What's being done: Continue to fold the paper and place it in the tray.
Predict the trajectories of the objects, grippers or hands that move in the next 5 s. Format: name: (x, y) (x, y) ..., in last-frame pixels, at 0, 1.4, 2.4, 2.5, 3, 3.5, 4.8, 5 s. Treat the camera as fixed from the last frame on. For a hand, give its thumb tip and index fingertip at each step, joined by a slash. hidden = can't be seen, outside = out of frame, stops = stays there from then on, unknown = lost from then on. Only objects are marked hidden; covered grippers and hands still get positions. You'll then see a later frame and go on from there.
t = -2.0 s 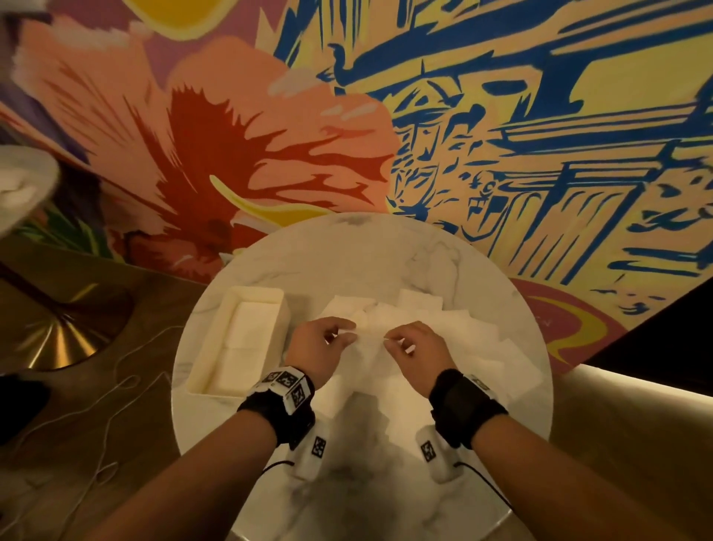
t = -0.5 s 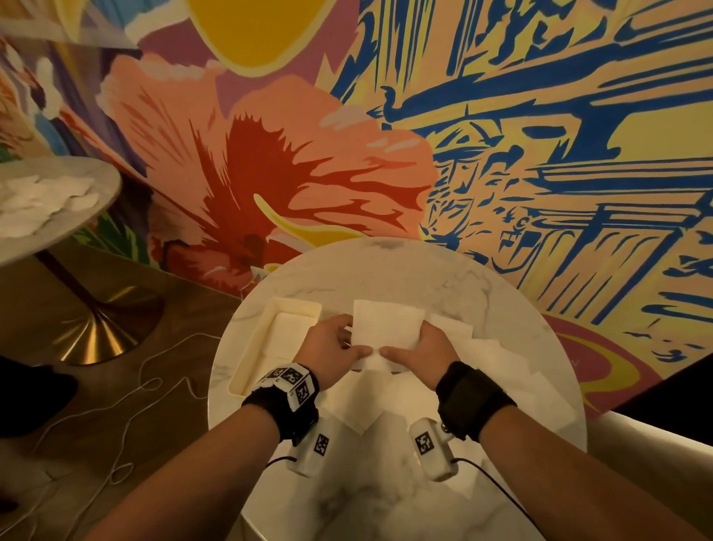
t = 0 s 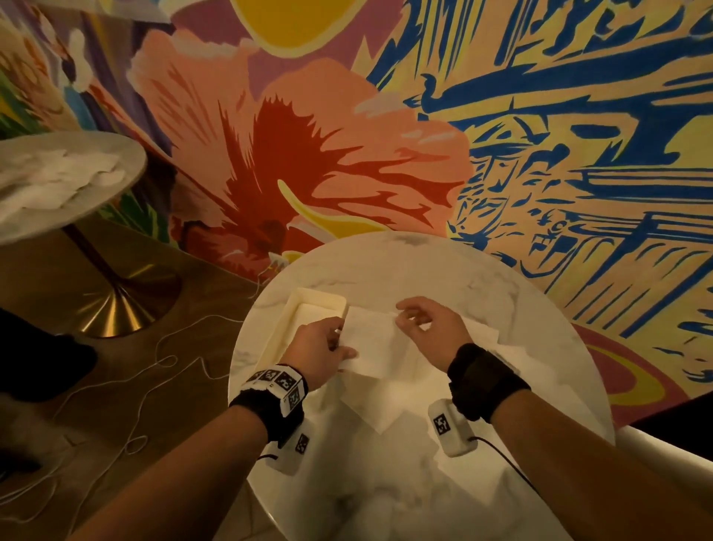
white paper sheet: (369, 340) (291, 366) stops
white paper sheet: hidden hidden hidden hidden (443, 383) (448, 378) (402, 342) (398, 326)
left hand: (355, 349)/(355, 333) (254, 369)/(259, 354) (314, 338)/(317, 326) (343, 339)/(348, 331) (427, 373)/(422, 354) (426, 359)/(433, 345) (395, 337)/(381, 318) (386, 335)/(381, 323)
right hand: (398, 319)/(397, 309) (313, 345)/(311, 344) (370, 331)/(369, 323) (409, 349)/(407, 341) (465, 404)/(465, 386) (470, 386)/(473, 366) (431, 319)/(429, 318) (396, 336)/(416, 310)

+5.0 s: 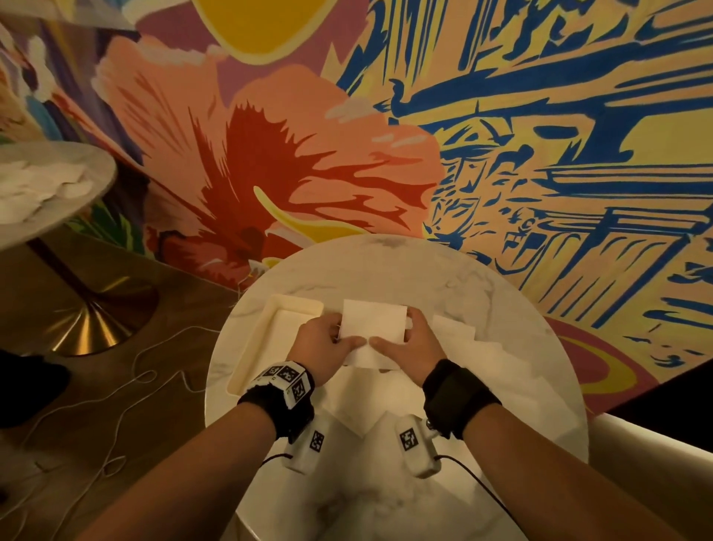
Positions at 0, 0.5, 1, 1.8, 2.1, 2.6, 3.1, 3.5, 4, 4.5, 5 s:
white paper sheet: (373, 328) (330, 331) (289, 322) (290, 332) stops
white paper sheet: hidden hidden hidden hidden hidden hidden (372, 384) (369, 380) (379, 375) (394, 361) (401, 362)
left hand: (361, 338)/(356, 327) (316, 332)/(311, 330) (260, 338)/(258, 342) (243, 343)/(245, 344) (248, 328)/(248, 328) (339, 333)/(343, 331) (359, 383)/(352, 352) (357, 385)/(351, 357) (366, 354)/(354, 321) (381, 341)/(380, 344) (400, 342)/(399, 344)
right hand: (371, 338)/(390, 312) (363, 324)/(364, 313) (315, 299)/(314, 302) (299, 315)/(306, 307) (303, 311)/(306, 297) (387, 336)/(389, 334) (380, 388)/(386, 381) (378, 383)/(382, 377) (397, 364)/(394, 362) (410, 346)/(409, 346) (400, 346)/(402, 347)

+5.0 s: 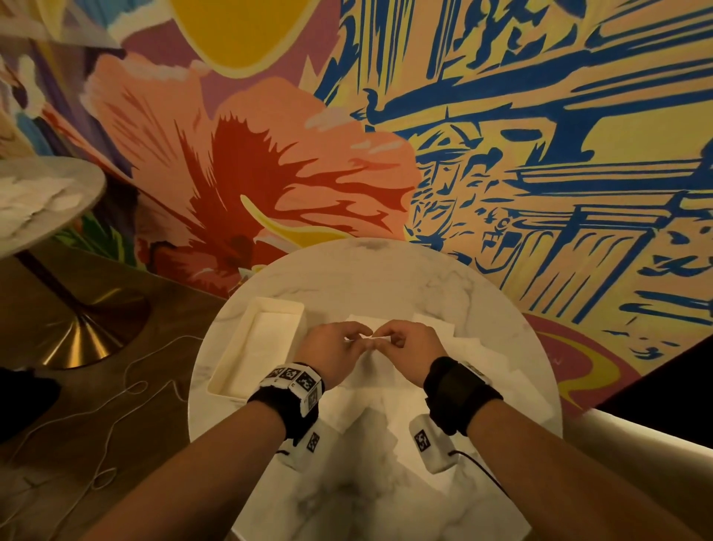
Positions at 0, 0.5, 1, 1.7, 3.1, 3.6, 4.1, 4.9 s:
white paper sheet: (372, 355) (370, 343) (355, 320) (303, 321) (253, 374) stops
left hand: (372, 336)/(372, 338) (363, 336)/(350, 323) (335, 339)/(337, 325) (288, 333)/(282, 330) (248, 344)/(254, 346) (233, 334)/(246, 324) (239, 324)/(248, 307) (413, 407)/(418, 395)
right hand: (373, 340)/(374, 341) (391, 322)/(389, 321) (358, 340)/(361, 328) (325, 324)/(333, 311) (276, 310)/(281, 307) (248, 359)/(250, 348) (256, 334)/(255, 325) (469, 431)/(470, 429)

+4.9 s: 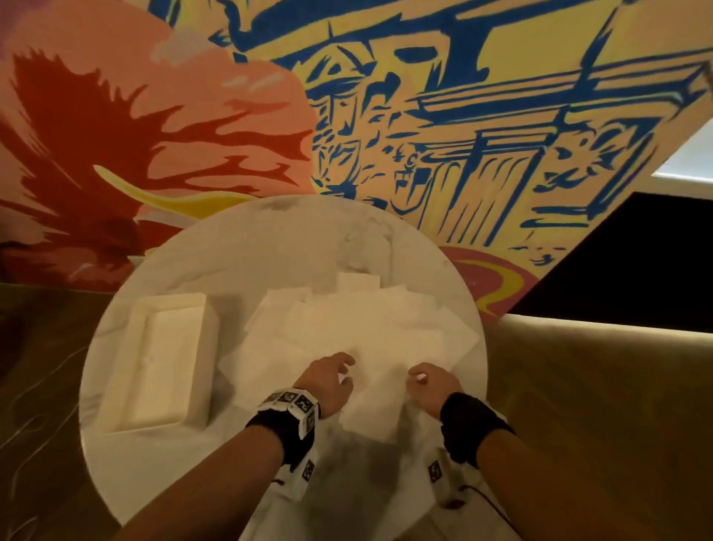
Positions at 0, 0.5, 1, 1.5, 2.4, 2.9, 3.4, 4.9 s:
white paper sheet: (377, 393) (388, 392) (371, 360) (335, 357) (252, 332) (165, 325) (173, 331) (175, 333)
left hand: (351, 374)/(354, 360) (370, 365)/(372, 344) (348, 331)/(354, 330) (321, 323)/(322, 325) (237, 346)/(232, 318) (97, 372)/(94, 347) (107, 380)/(106, 355) (105, 371)/(103, 344)
right hand: (408, 380)/(409, 376) (413, 375)/(410, 366) (390, 339)/(386, 336) (350, 319)/(348, 324) (274, 312)/(277, 299) (185, 293)/(190, 291) (176, 303)/(180, 302) (153, 341)/(142, 324)

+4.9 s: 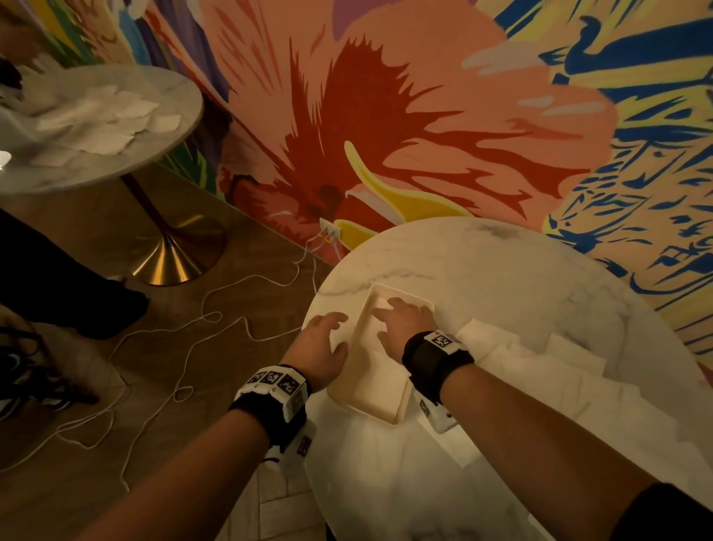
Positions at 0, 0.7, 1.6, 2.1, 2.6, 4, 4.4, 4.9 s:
white paper sheet: hidden hidden (589, 477) (587, 447) (557, 426) (512, 375) (436, 349) (373, 373)
left hand: (347, 342)/(347, 315) (540, 422)/(548, 402) (568, 443)/(582, 439) (583, 421)/(595, 410) (544, 392)/(540, 396) (500, 386)/(495, 367) (409, 361)/(402, 344) (329, 375)/(342, 341)
right hand: (380, 330)/(371, 308) (608, 459)/(602, 444) (620, 500)/(618, 470) (602, 449)/(603, 430) (590, 415)/(586, 413) (558, 380)/(562, 366) (474, 336)/(475, 338) (396, 355)/(396, 354)

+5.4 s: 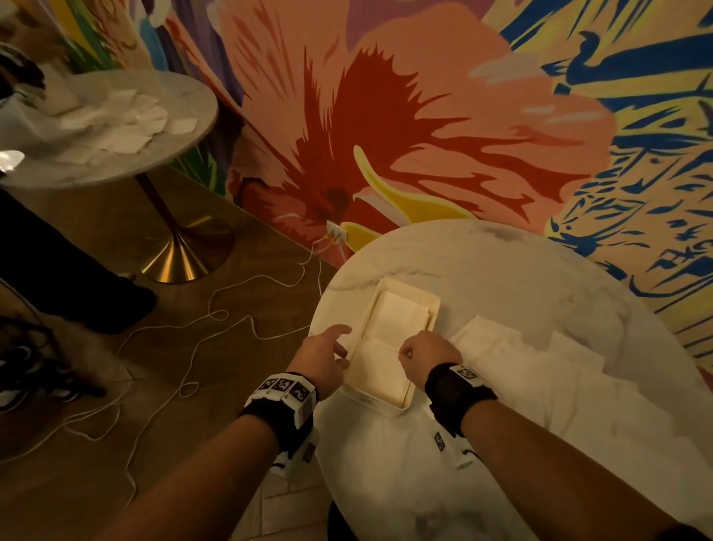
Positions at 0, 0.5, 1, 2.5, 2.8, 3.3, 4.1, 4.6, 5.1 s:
white paper sheet: hidden hidden hidden (600, 518) (617, 497) (602, 442) (597, 416) (592, 422) (587, 409)
left hand: (343, 360)/(352, 327) (343, 360)/(351, 329) (419, 351)/(424, 323) (581, 498)/(570, 456) (608, 472)/(588, 438) (591, 413)/(598, 402) (599, 385)/(586, 383) (611, 402)/(603, 381) (585, 388)/(572, 374)
right hand: (404, 352)/(402, 358) (405, 351)/(409, 352) (487, 361)/(480, 365) (625, 515)/(622, 500) (638, 487)/(641, 479) (636, 425)/(635, 415) (619, 390)/(615, 391) (606, 397)/(600, 398) (623, 388)/(617, 381)

